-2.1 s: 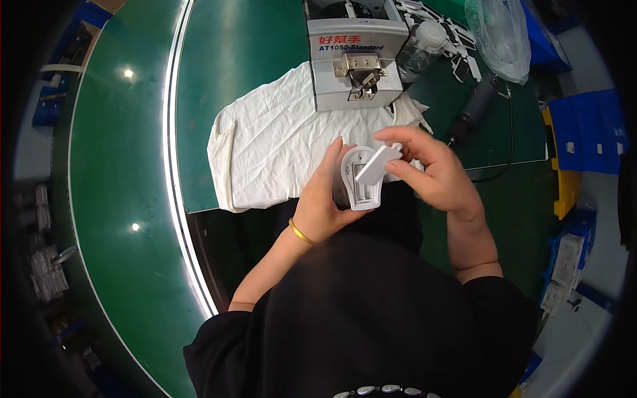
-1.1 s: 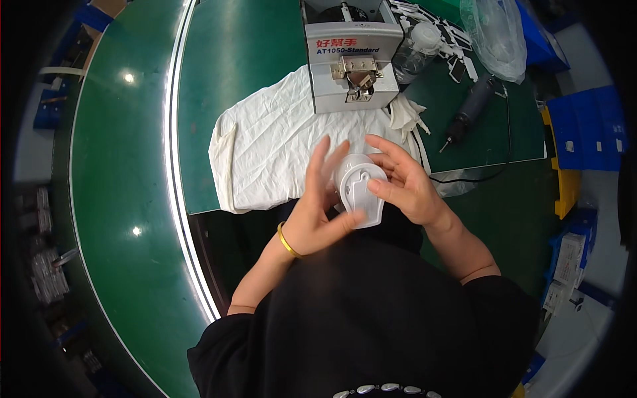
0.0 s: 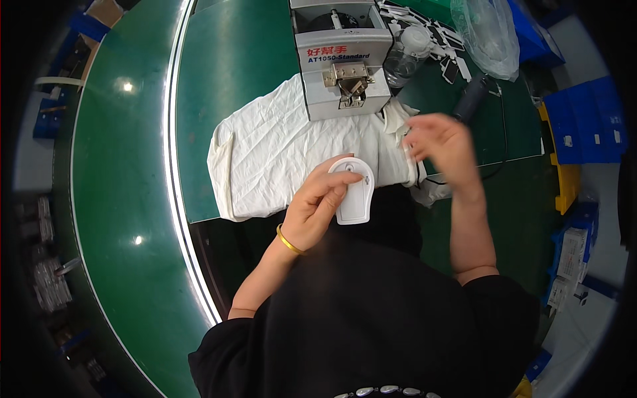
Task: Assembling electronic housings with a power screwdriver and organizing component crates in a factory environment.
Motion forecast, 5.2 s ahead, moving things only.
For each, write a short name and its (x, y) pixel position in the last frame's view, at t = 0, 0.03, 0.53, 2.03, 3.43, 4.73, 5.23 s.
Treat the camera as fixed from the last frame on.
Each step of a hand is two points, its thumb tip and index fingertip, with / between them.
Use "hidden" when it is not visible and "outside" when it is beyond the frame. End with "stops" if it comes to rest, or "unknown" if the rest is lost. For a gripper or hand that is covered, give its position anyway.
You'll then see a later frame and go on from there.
white toilet-shaped plastic housing: (352, 191) (354, 191) (360, 187) (365, 183) (364, 182) (212, 126) (235, 10)
white plastic battery cover: (353, 199) (355, 199) (363, 195) (366, 191) (366, 191) hidden hidden
dark power screwdriver: (472, 99) (472, 99) (474, 114) (371, 121) (377, 100) (454, 108) (453, 106)
left hand: (347, 198)/(336, 148) (351, 205)/(343, 154) (369, 221)/(369, 175) (371, 208)/(374, 174) (371, 208)/(372, 172) (224, 144)/(206, 135) (245, 69)/(205, 50)
right hand: (414, 138)/(408, 119) (433, 119)/(429, 109) (475, 92)/(473, 87) (397, 129)/(409, 56) (370, 135)/(381, 77) (460, 85)/(449, 82) (459, 85)/(447, 83)

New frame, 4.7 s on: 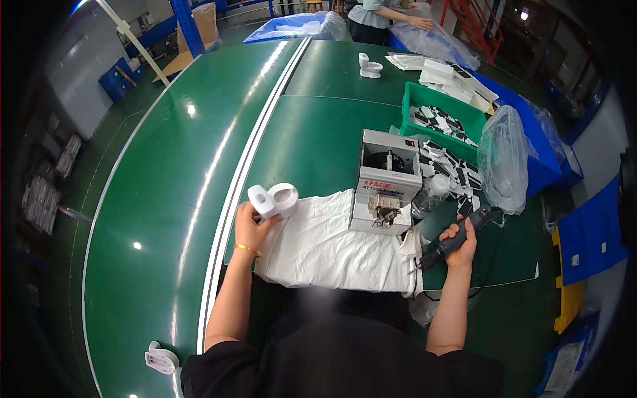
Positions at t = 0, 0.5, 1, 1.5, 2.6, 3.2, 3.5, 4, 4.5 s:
white toilet-shaped plastic housing: (273, 201) (316, 111) (349, 77) stops
dark power screwdriver: (457, 238) (456, 236) (472, 238) (476, 234) (469, 241) stops
white toilet-shaped plastic housing: (161, 358) (161, 358) (161, 358) (164, 336) (350, 251) (357, 257) (358, 263) (360, 269) (365, 277)
white plastic battery cover: hidden hidden hidden hidden (379, 256) (355, 267) (355, 277) (356, 282) (367, 282)
left hand: (275, 218)/(263, 204) (310, 166)/(285, 135) (166, 294)/(149, 271) (147, 311)/(145, 310) (328, 245)/(353, 239) (332, 247)/(359, 240) (334, 261)/(339, 228) (354, 272)/(350, 239) (367, 304)/(356, 246)
right hand: (468, 219)/(460, 216) (467, 219)/(459, 216) (476, 217)/(475, 220) (481, 216)/(487, 219) (388, 251)/(396, 231) (364, 265)/(377, 226) (369, 270)/(377, 229) (365, 275)/(371, 240) (405, 250)/(405, 231)

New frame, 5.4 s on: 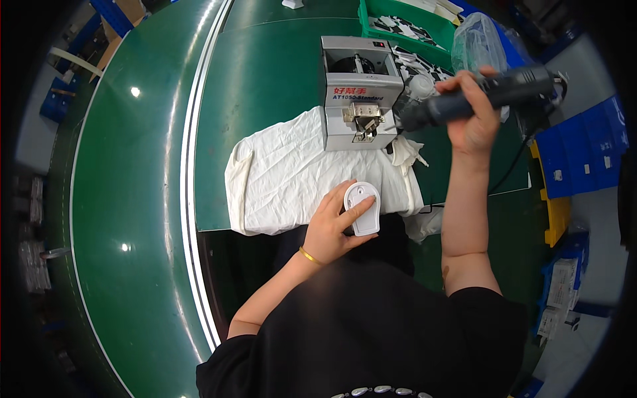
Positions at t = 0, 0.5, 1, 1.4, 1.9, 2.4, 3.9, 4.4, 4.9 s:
dark power screwdriver: (478, 98) (414, 51) (437, 105) (448, 154) (444, 155) (435, 148) (451, 142) stops
white toilet-shaped plastic housing: (362, 207) (357, 205) (357, 206) (356, 206) (356, 207) (356, 206) (235, 110) outside outside
left hand: (369, 234)/(373, 199) (371, 234)/(374, 200) (372, 234)/(375, 200) (373, 233)/(374, 199) (373, 233)/(374, 200) (371, 232)/(373, 199) (243, 129)/(225, 125) (272, 96)/(249, 82) (284, 30)/outside
right hand: (466, 86)/(478, 68) (378, 67)/(399, 31) (395, 103)/(408, 68) (386, 160)/(405, 120) (379, 163)/(394, 127) (372, 161)/(386, 128) (457, 125)/(466, 125) stops

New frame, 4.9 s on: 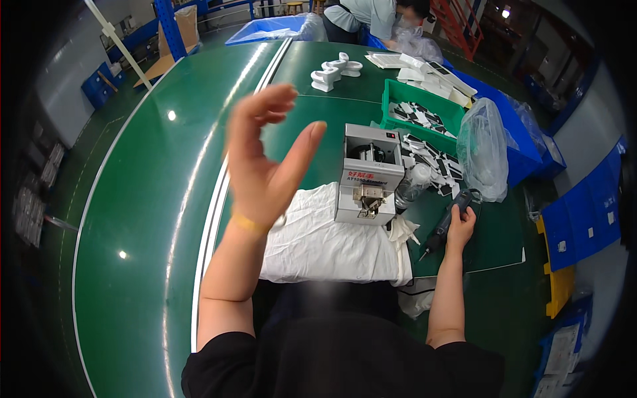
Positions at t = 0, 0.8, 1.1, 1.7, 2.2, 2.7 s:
left hand: (314, 134)/(284, 95) (88, 340)/(50, 295) (148, 371)/(89, 351) (137, 328)/(64, 324) unknown

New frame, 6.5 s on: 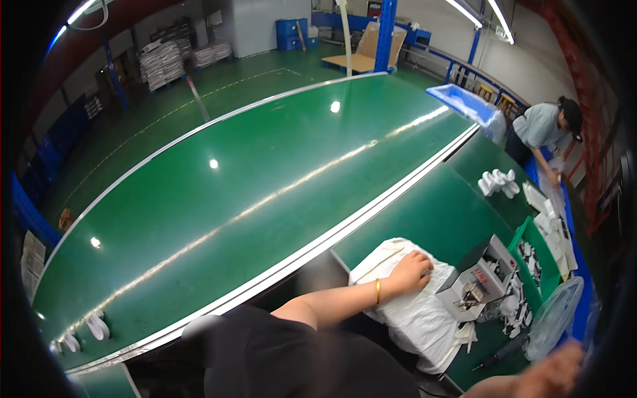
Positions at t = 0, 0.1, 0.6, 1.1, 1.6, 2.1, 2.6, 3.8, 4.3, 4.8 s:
white toilet-shaped plastic housing: (98, 326) (98, 326) (98, 326) (98, 326) (98, 326) (98, 326) (98, 326) (98, 326) (117, 320) (388, 248)
left hand: (427, 276)/(429, 269) (422, 276)/(424, 269) (416, 275)/(418, 267) (414, 275)/(417, 267) (415, 275)/(418, 268) (415, 275)/(417, 268) (411, 274)/(414, 267) (321, 231)/(319, 219) (128, 293)/(113, 293) (363, 227)/(368, 212)
right hand: (525, 394)/(535, 353) (466, 342)/(471, 327) (388, 307)/(390, 306) (389, 306)/(390, 305) (388, 308)/(389, 306) (392, 306)/(393, 305) (388, 304)/(388, 303) (404, 302)/(402, 303) (408, 307)/(407, 308) (379, 352)/(381, 351)

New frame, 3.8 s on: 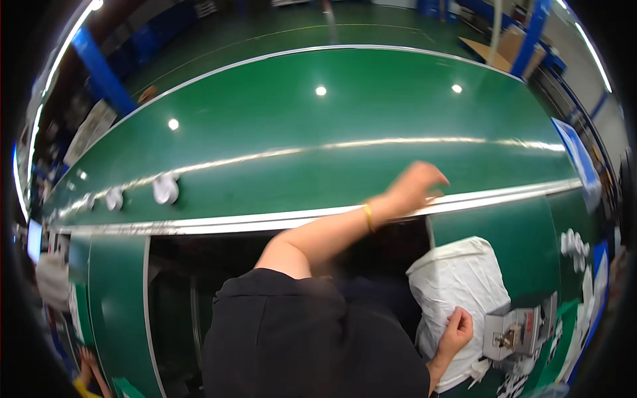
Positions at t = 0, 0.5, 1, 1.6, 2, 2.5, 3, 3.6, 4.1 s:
white toilet-shaped plastic housing: (165, 188) (171, 186) (479, 230) (504, 268) (500, 264) (500, 264) (500, 264) (500, 264) hidden
left hand: (433, 197)/(438, 184) (196, 167)/(181, 162) (474, 215)/(482, 204) (499, 263)/(520, 252) (442, 354)/(467, 360) outside outside outside outside
right hand: (456, 310)/(453, 310) (456, 317)/(454, 318) (405, 343)/(406, 344) (431, 369)/(441, 369) (419, 373)/(424, 374) (386, 358)/(386, 355) outside outside outside

